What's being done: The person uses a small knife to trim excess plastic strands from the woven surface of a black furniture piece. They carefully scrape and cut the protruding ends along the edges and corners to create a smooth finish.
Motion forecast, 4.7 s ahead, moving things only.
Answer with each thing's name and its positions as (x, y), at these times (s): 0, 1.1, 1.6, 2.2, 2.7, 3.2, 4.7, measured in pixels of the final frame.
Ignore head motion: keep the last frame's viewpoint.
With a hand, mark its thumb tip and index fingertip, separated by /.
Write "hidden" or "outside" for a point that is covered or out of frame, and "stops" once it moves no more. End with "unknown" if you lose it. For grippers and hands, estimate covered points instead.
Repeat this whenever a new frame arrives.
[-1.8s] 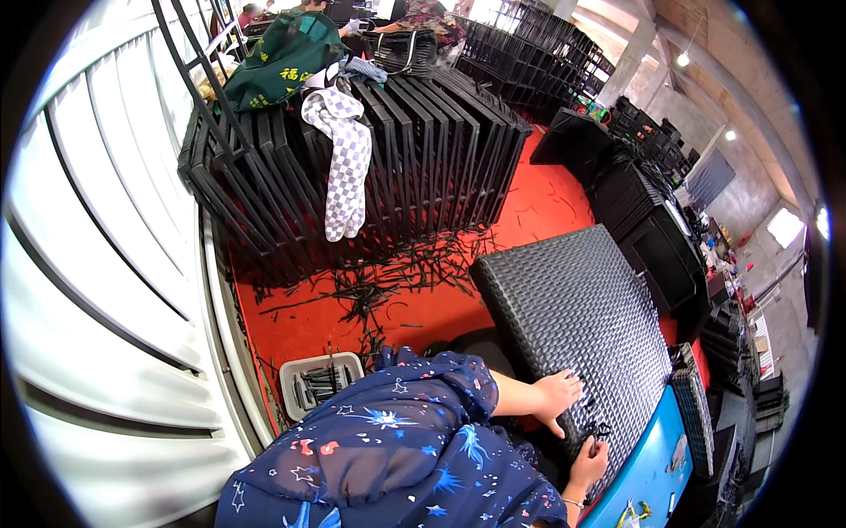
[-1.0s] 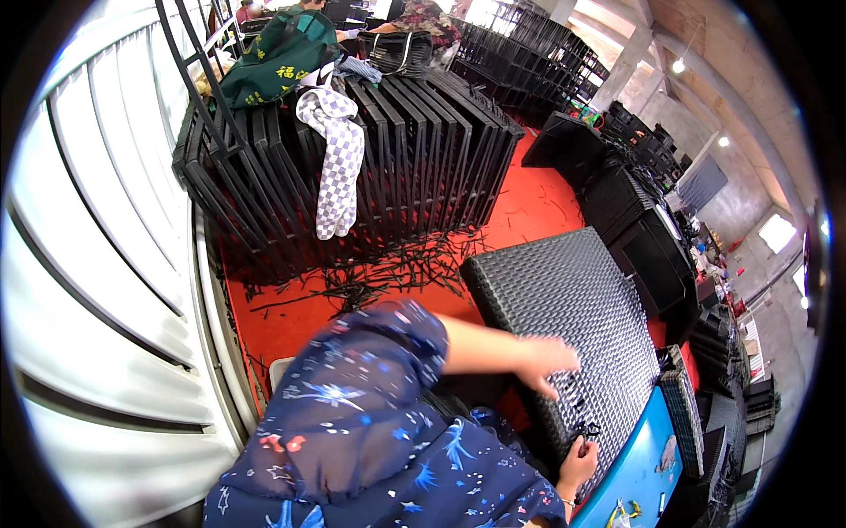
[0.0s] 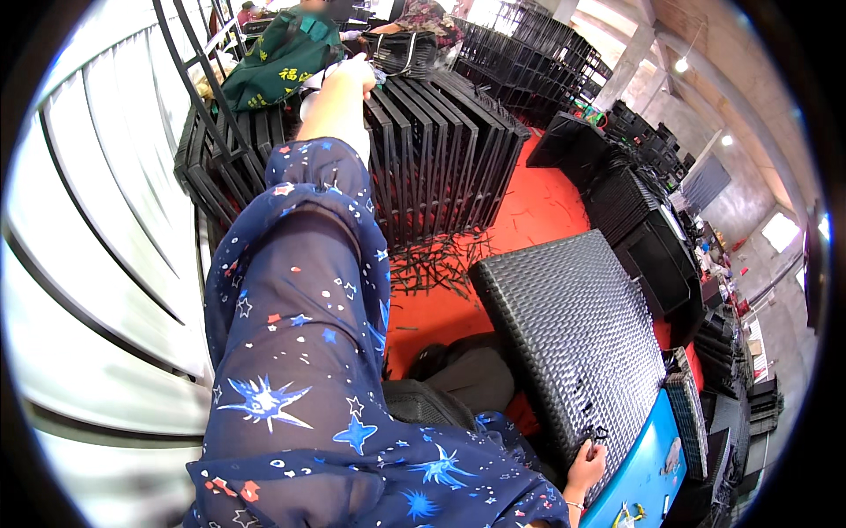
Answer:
left hand: (364, 87)/(359, 56) (368, 402)/(370, 396) (351, 409)/(349, 403) (370, 406)/(365, 402) (407, 340)/(400, 337) (487, 286)/(488, 305) (533, 417)/(574, 388)

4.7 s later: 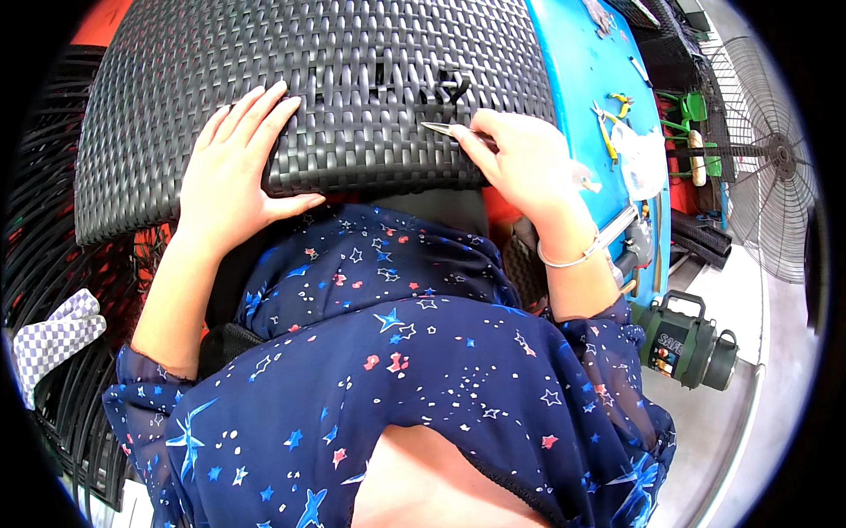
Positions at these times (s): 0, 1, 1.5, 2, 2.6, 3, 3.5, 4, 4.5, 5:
small knife with white handle: (469, 135) (436, 121) (449, 124) (442, 123) (464, 113) (434, 99) (429, 97) (443, 120) (447, 134) (431, 94)
right hand: (455, 134)/(479, 141) (409, 105)/(437, 127) (433, 101)/(449, 130) (424, 107)/(447, 132) (457, 96)/(484, 121) (444, 91)/(448, 90) (418, 92)/(436, 90) (432, 104)/(439, 126) (431, 119)/(451, 137) (416, 84)/(450, 86)

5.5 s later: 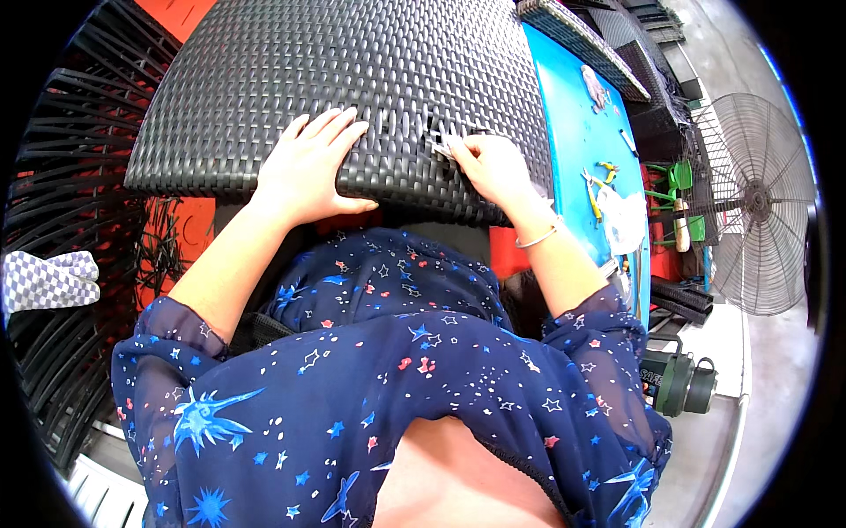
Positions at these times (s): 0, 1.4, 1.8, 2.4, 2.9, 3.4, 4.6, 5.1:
small knife with white handle: (456, 154) (458, 155) (459, 186) (483, 149) (451, 147) (452, 146) (437, 148) (451, 160)
right hand: (447, 140)/(461, 160) (444, 144)/(467, 157) (453, 170)/(460, 195) (481, 135)/(506, 150) (439, 140)/(464, 142) (439, 139)/(464, 139) (429, 145)/(441, 160) (457, 154)/(467, 168)

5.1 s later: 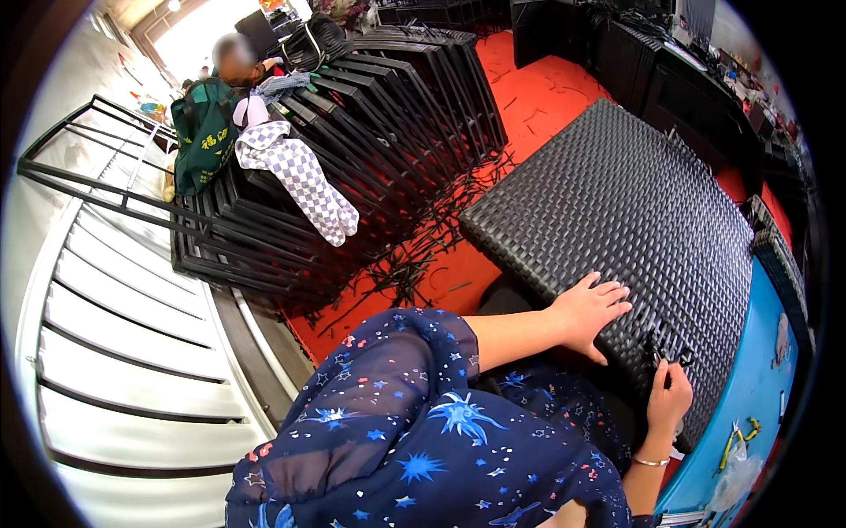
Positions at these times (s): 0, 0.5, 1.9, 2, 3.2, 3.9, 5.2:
small knife with white handle: (661, 366) (674, 417) (631, 393) (630, 393) (619, 399) (686, 396) (663, 374)
right hand: (667, 363)/(666, 378) (674, 404)/(667, 414) (619, 402)/(605, 390) (618, 402)/(604, 391) (617, 415)/(622, 401) (683, 402)/(695, 405) (662, 375)/(662, 388)

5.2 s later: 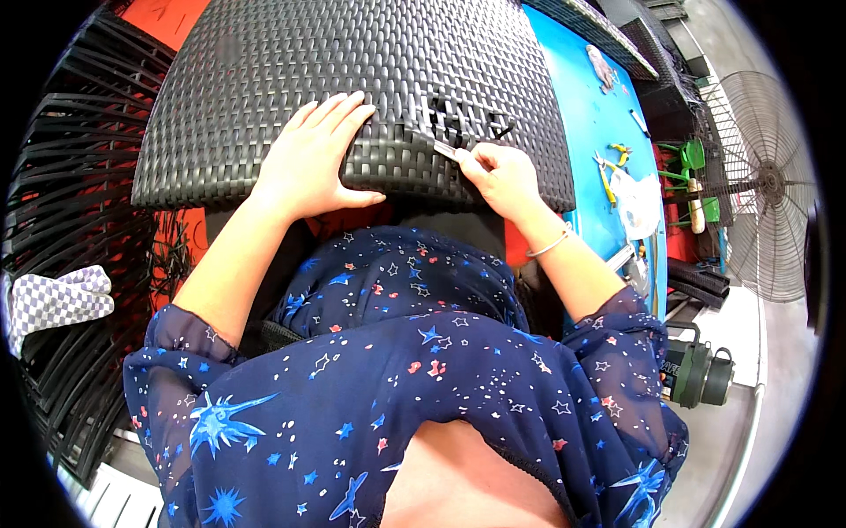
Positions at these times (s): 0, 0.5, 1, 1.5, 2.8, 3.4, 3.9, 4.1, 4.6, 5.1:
small knife with white handle: (459, 156) (455, 168) (452, 154) (450, 152) (435, 150) (446, 161) (490, 163) (479, 163) (447, 122) (442, 142)
left hand: (370, 189)/(368, 104) (362, 193)/(360, 103) (372, 197)/(357, 109) (371, 195)/(357, 110) (370, 198)/(357, 118) (371, 198)/(360, 111) (374, 192)/(360, 108) (372, 193)/(354, 111) (385, 193)/(365, 109) (384, 190)/(363, 104)
right hand: (457, 159)/(470, 169) (454, 166)/(466, 173) (456, 154)/(478, 169) (452, 151)/(474, 168) (429, 150)/(454, 160) (454, 149)/(459, 171) (495, 154)/(515, 175) (481, 161)/(517, 171) (441, 119)/(460, 109) (434, 142)/(470, 163)

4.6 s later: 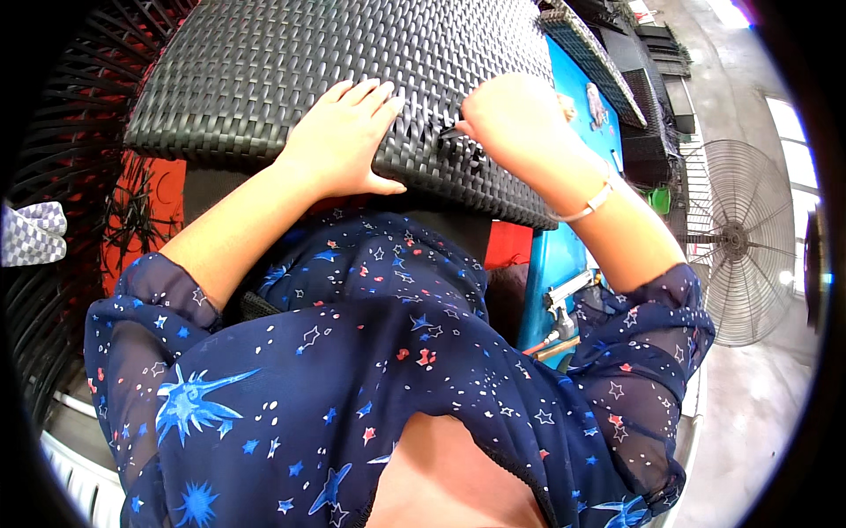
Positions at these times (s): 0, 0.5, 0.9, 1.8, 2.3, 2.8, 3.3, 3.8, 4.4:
small knife with white handle: (473, 129) (457, 145) (446, 167) (443, 163) (447, 159) (505, 159) (456, 115) (455, 143) (428, 149)
left hand: (392, 181)/(395, 94) (392, 178)/(396, 89) (385, 188)/(394, 89) (375, 191)/(403, 104) (381, 190)/(403, 108) (331, 176)/(345, 82) (348, 177)/(355, 87) (356, 175)/(360, 84) (341, 168)/(347, 77)
right hand: (470, 125)/(488, 121) (451, 144)/(476, 171) (452, 160)/(458, 181) (452, 160)/(454, 173) (457, 154)/(458, 170) (508, 154)/(526, 178) (455, 111)/(488, 107) (453, 134)/(472, 163) (442, 138)/(445, 161)

